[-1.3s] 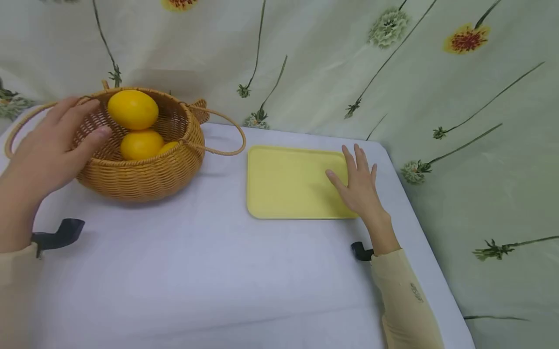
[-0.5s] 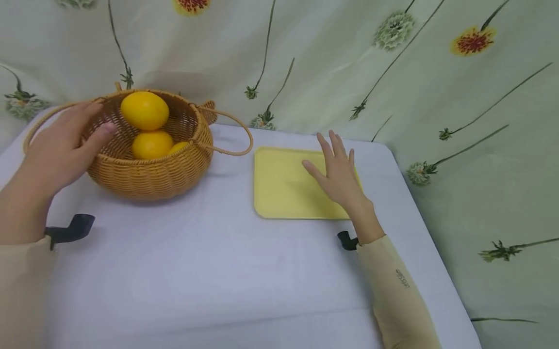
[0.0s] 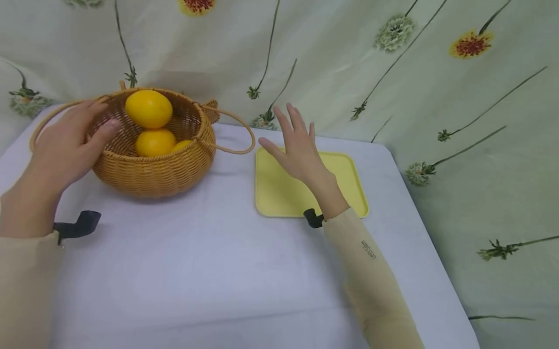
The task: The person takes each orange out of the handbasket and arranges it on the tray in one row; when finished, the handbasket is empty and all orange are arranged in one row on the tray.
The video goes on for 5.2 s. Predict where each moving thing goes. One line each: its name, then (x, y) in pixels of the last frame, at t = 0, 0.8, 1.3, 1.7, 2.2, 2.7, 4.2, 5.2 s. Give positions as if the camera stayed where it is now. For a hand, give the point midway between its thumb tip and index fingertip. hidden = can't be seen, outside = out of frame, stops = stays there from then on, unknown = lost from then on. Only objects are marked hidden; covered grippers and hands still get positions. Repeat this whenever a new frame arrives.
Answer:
yellow orange: (148, 109) (148, 109) (148, 109) (148, 109) (147, 109) (143, 110) (151, 108) (261, 123)
right hand: (256, 124) (188, 105) (154, 100) (141, 102) (132, 106) (134, 110) (142, 109) (254, 124)

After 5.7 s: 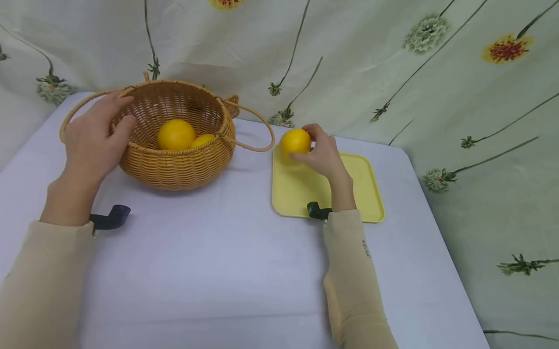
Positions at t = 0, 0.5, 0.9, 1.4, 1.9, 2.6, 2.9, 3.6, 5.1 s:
right hand: (285, 141) (274, 145) (273, 145) (273, 144) (274, 144) (272, 142) (273, 143) (276, 125) (155, 105)

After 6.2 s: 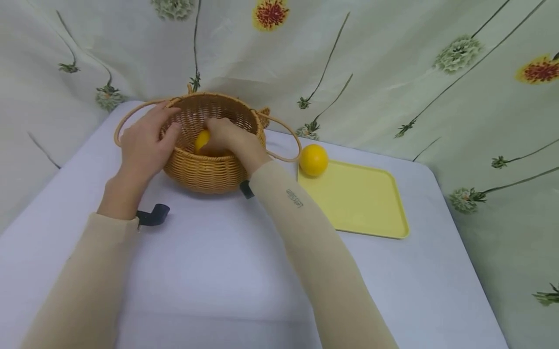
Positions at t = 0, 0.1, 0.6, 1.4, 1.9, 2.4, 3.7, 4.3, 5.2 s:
yellow orange: (204, 142) (205, 141) (207, 141) (209, 129) (231, 124) (259, 133) (348, 157) (340, 165) (341, 166)
right hand: (190, 139) (191, 140) (197, 142) (196, 129) (216, 122) (245, 131) (332, 153) (325, 161) (326, 149)

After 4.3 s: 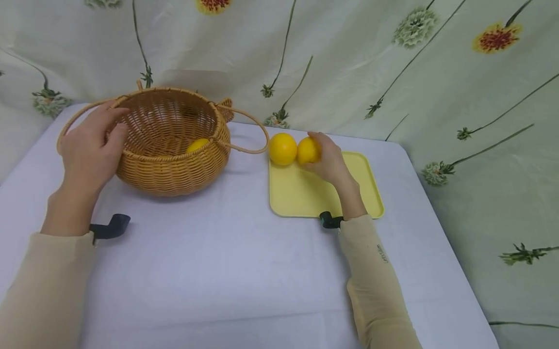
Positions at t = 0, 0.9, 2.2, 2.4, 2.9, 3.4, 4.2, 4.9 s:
right hand: (295, 149) (295, 137) (201, 112) (186, 112) (149, 116) (131, 143) (138, 163) (131, 140)

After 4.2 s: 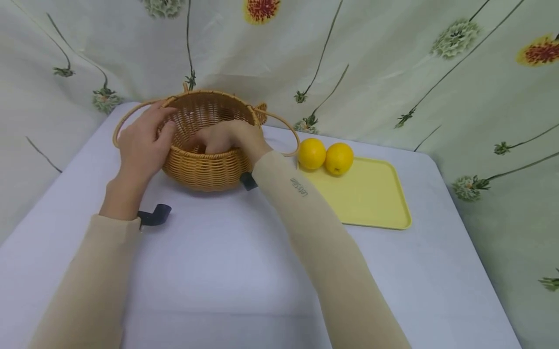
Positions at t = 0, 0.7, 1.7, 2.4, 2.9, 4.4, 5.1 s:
darker orange: hidden (192, 136) (237, 129) (338, 138) (357, 139) (373, 160) (376, 161)
right hand: (180, 158) (176, 136) (215, 124) (303, 128) (328, 130) (359, 149) (362, 142)

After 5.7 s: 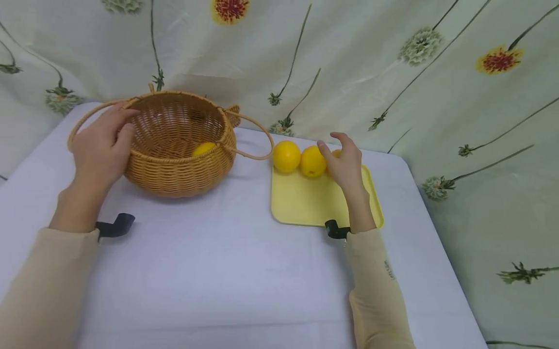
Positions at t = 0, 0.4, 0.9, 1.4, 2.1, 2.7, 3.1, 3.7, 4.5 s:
wicker handbasket: (178, 145) (178, 145) (175, 145) (174, 145) (171, 151) (177, 159) (189, 160) (193, 161) (194, 159)
left hand: (121, 116) (124, 117) (106, 111) (117, 106) (113, 132) (124, 175) (148, 191) (130, 146) (164, 113)
right hand: (313, 138) (294, 141) (300, 139) (297, 141) (294, 142) (296, 141) (297, 142) stops

